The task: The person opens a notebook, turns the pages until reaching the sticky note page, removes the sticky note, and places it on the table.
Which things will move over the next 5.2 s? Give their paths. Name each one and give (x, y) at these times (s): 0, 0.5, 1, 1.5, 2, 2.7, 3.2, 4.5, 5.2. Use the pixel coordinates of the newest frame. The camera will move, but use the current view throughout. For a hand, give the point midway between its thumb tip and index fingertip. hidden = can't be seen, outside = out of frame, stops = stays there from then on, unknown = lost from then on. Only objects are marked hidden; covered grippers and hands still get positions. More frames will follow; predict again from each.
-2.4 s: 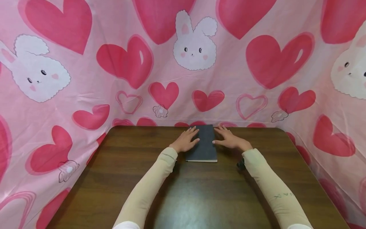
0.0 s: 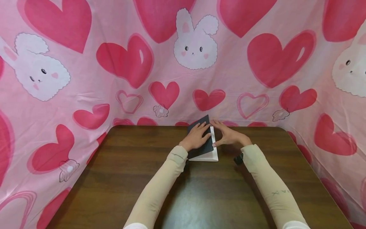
dark grey notebook: (202, 141) (200, 141) (199, 143) (190, 142) (188, 143) (189, 144) (190, 143) (190, 140) (190, 139)
left hand: (211, 130) (206, 126) (192, 123) (169, 126) (167, 138) (185, 139) (186, 140) (203, 160) (201, 161)
right hand: (212, 134) (206, 132) (209, 142) (210, 145) unknown

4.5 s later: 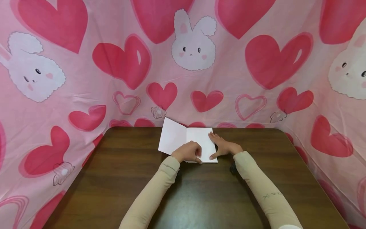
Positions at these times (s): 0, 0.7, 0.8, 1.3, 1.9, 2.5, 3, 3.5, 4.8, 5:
left hand: (201, 162) (199, 162) (199, 162) (198, 160) (193, 152) (184, 144) (162, 149) (158, 158) (185, 144) (184, 142)

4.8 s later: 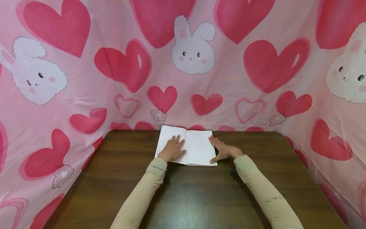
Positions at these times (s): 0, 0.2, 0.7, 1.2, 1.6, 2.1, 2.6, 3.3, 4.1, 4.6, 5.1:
left hand: (185, 147) (184, 145) (184, 146) (185, 146) (184, 145) (190, 148) (195, 165) (193, 164) (187, 161) (183, 154) (177, 146)

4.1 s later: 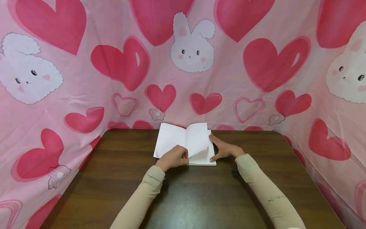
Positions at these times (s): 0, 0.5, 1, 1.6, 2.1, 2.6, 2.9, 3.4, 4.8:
left hand: (186, 161) (182, 154) (176, 146) (159, 152) (155, 160) (156, 163) (156, 162) (161, 150) (182, 144)

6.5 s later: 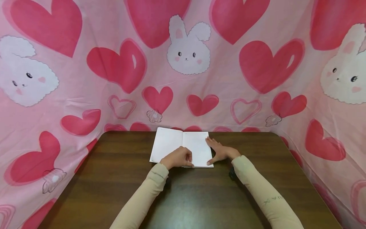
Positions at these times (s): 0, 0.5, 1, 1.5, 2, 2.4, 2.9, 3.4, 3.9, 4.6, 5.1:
left hand: (192, 166) (192, 165) (187, 162) (180, 160) (177, 153) (172, 144) (161, 149) (153, 158) (152, 162) (159, 152) (181, 145)

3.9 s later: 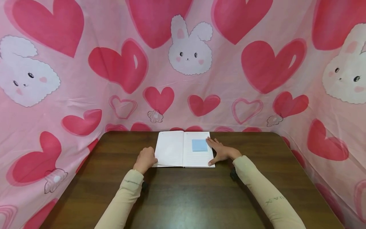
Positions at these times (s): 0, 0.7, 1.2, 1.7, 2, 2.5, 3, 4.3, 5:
light blue sticky note: (200, 145) (200, 145) (200, 145) (200, 145) (200, 145) (196, 146) (198, 144) (201, 139) (214, 132)
left hand: (153, 162) (161, 152) (182, 145) (180, 147) unknown

